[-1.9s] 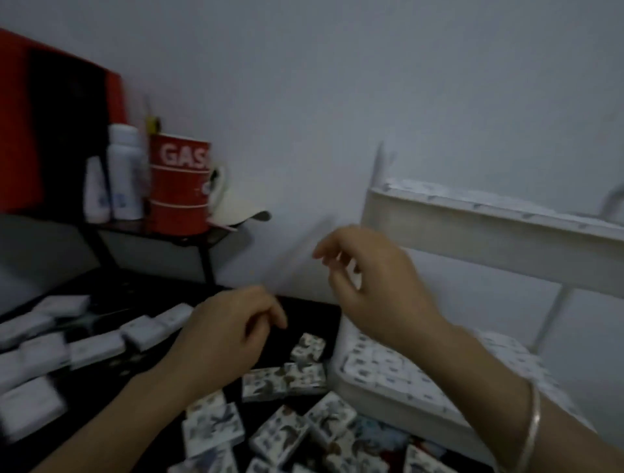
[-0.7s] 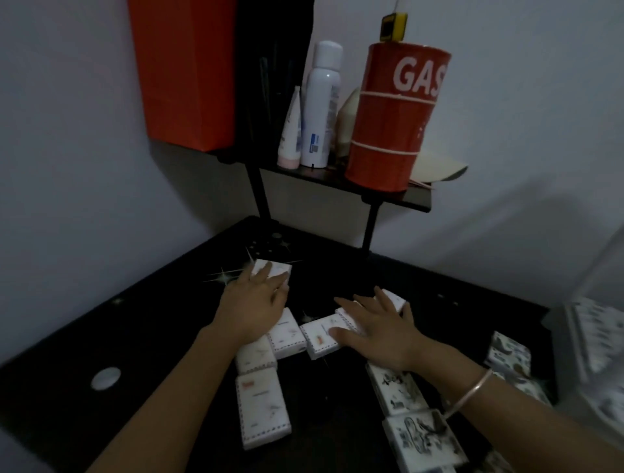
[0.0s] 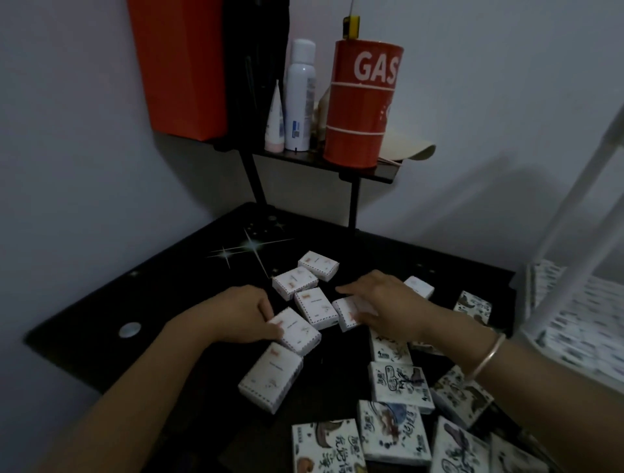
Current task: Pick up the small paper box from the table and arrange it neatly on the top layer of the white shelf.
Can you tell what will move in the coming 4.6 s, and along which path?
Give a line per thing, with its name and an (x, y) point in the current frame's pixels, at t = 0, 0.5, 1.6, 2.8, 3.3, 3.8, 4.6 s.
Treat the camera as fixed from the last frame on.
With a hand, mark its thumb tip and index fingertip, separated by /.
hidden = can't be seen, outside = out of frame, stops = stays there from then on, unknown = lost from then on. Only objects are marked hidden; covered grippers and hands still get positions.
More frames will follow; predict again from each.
white paper box with striped edge: (271, 375) (279, 389) outside outside hidden hidden hidden
white paper box with striped edge: (351, 311) (390, 308) hidden hidden hidden hidden hidden
white paper box with striped edge: hidden hidden hidden hidden hidden (432, 315) (386, 305)
white paper box with striped edge: (418, 288) (418, 288) (418, 288) (418, 288) (418, 288) (418, 288) (419, 307)
white paper box with striped edge: (294, 332) (308, 345) stops
left hand: (283, 335)/(271, 324) (304, 388)/(279, 374) outside outside outside (425, 261)/(465, 276) (395, 307)/(386, 293)
right hand: (351, 311)/(334, 280) (369, 302)/(366, 263) outside outside outside (531, 265)/(507, 256) (415, 303)/(409, 287)

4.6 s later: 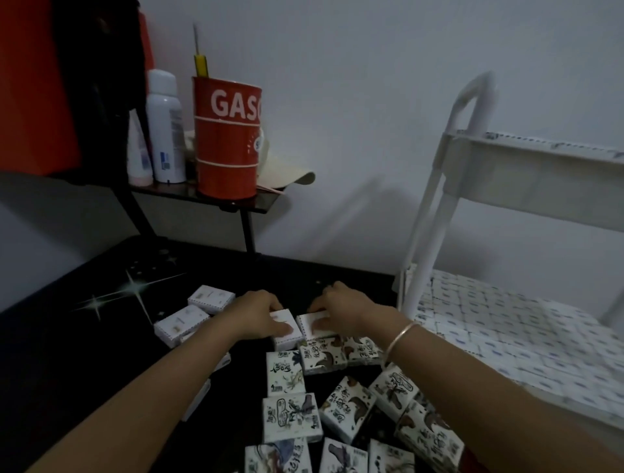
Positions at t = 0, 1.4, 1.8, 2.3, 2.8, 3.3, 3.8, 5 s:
white paper box with striped edge: (285, 329) outside outside outside outside hidden hidden hidden
white paper box with striped edge: (316, 325) outside outside outside hidden hidden hidden hidden
white paper box with striped edge: (197, 400) (197, 400) (197, 400) (197, 400) (197, 400) (197, 400) (197, 400) (348, 298)
white paper box with striped edge: (222, 361) (222, 361) (222, 361) (222, 361) (222, 361) (222, 361) (222, 361) (442, 243)
left hand: (291, 330)/(284, 317) outside outside outside outside (619, 120)/outside (184, 341)/(207, 335) (341, 289)/(363, 254)
right hand: (310, 322)/(306, 306) outside outside outside outside outside (289, 332)/(277, 323) (435, 240)/(452, 216)

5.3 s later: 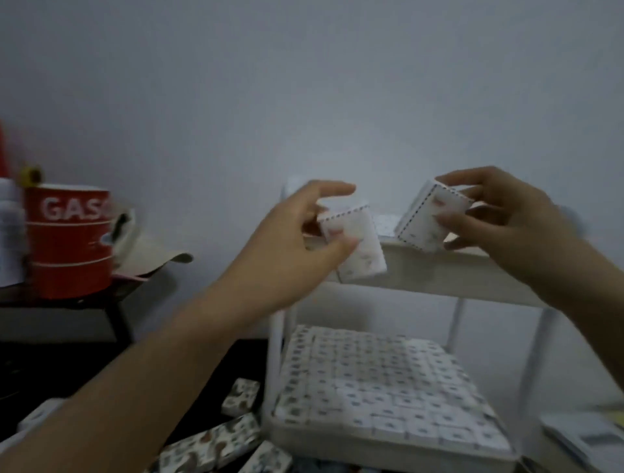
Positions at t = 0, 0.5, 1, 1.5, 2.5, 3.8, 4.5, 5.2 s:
white paper box with striped edge: (353, 243) (430, 164) (424, 184) (432, 206) (430, 221) hidden hidden hidden
white paper box with striped edge: (433, 216) (462, 190) (434, 215) (443, 225) hidden hidden hidden hidden
left hand: (350, 237)/(358, 195) (426, 159)/(430, 144) (422, 176)/(424, 164) (436, 204)/(436, 191) (415, 203)/(430, 217) (374, 200)/(408, 205) outside outside
right hand: (437, 215)/(438, 181) (460, 185)/(458, 173) (440, 222)/(428, 211) (443, 226)/(430, 226) (455, 225)/(441, 224) (456, 202)/(442, 195) outside/(384, 462) outside

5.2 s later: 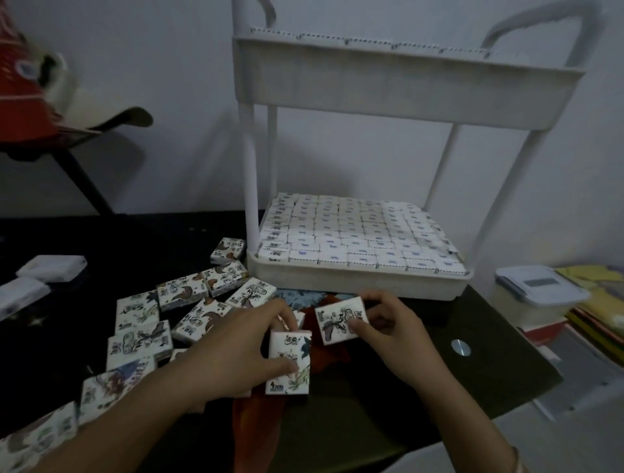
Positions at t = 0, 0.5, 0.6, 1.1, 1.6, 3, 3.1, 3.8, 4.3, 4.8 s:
box with green and navy illustration: (289, 362) (443, 83) (484, 18) outside (553, 17) hidden hidden hidden hidden hidden
box with dark illustration: (342, 320) (553, 60) outside (570, 28) (554, 63) hidden hidden hidden hidden hidden
box with blue illustration: (234, 370) (234, 370) (234, 370) (234, 370) (234, 370) (234, 370) (234, 370) (251, 341) (408, 159) outside
box with brown illustration: (279, 325) (279, 325) (279, 325) (279, 325) (279, 325) (279, 325) (271, 323) (319, 293) (462, 184) (613, 53)
left hand: (304, 369)/(303, 330) (434, 79)/(461, 53) (475, 12)/outside outside (559, 8)/outside (225, 327)/(238, 317) (226, 336)/(240, 319) (264, 343)/(259, 311) (416, 150)/(426, 125) outside
right hand: (350, 319)/(355, 296) (571, 59)/(593, 23) outside (565, 19)/outside (553, 57)/(542, 64) (285, 296)/(288, 303) (271, 308)/(281, 299) (316, 290)/(313, 272) (470, 179)/(470, 135) outside

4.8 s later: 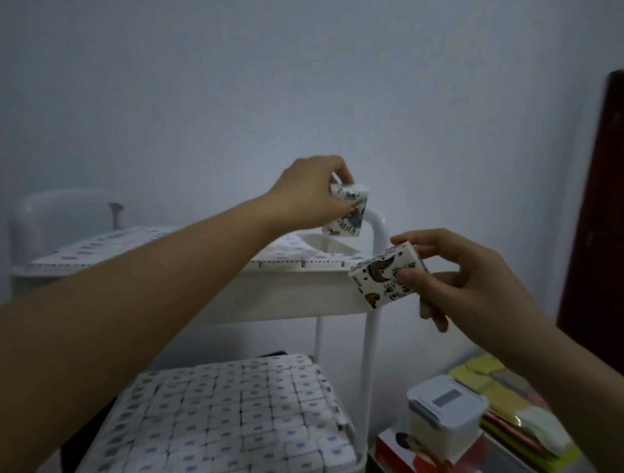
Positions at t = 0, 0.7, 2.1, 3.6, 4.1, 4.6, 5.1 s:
box with brown illustration: (388, 275) (355, 198) hidden hidden hidden hidden hidden
box with grey illustration: hidden hidden hidden outside (228, 409) (304, 204) (309, 207)
box with black and brown illustration: outside outside outside outside (300, 356) (345, 207) (330, 239)
left hand: (356, 202)/(355, 181) (340, 243)/(339, 249) (92, 365)/(124, 395) outside (243, 411)/(247, 375) (316, 171)/(312, 186) (314, 205)/(305, 175)
right hand: (400, 272)/(394, 246) (362, 189)/(367, 152) (181, 345)/(154, 347) outside (309, 338)/(297, 313) (343, 199)/(340, 180) (327, 239)/(317, 225)

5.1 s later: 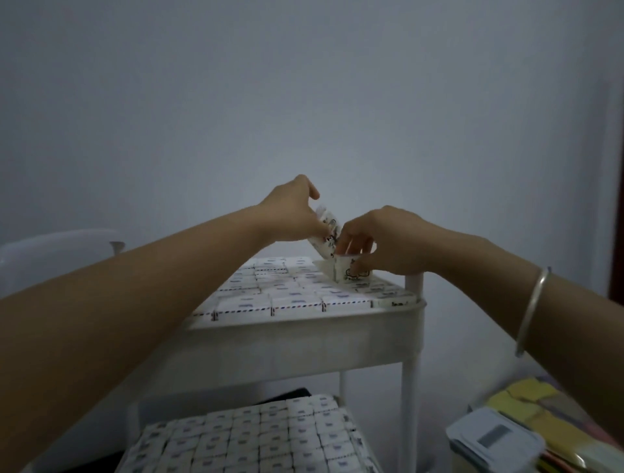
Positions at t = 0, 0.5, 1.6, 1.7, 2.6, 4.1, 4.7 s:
box with grey illustration: (326, 232) (333, 271) hidden hidden hidden hidden hidden
box with blue and red illustration: hidden hidden hidden hidden hidden (294, 225) (320, 237)
box with brown illustration: hidden hidden hidden hidden outside (332, 218) (331, 260)
left hand: (331, 229)/(319, 196) (333, 265)/(345, 267) outside outside unknown
right hand: (348, 268)/(336, 253) (344, 273)/(340, 267) outside outside outside (361, 216)/(371, 202) (333, 268)/(329, 255)

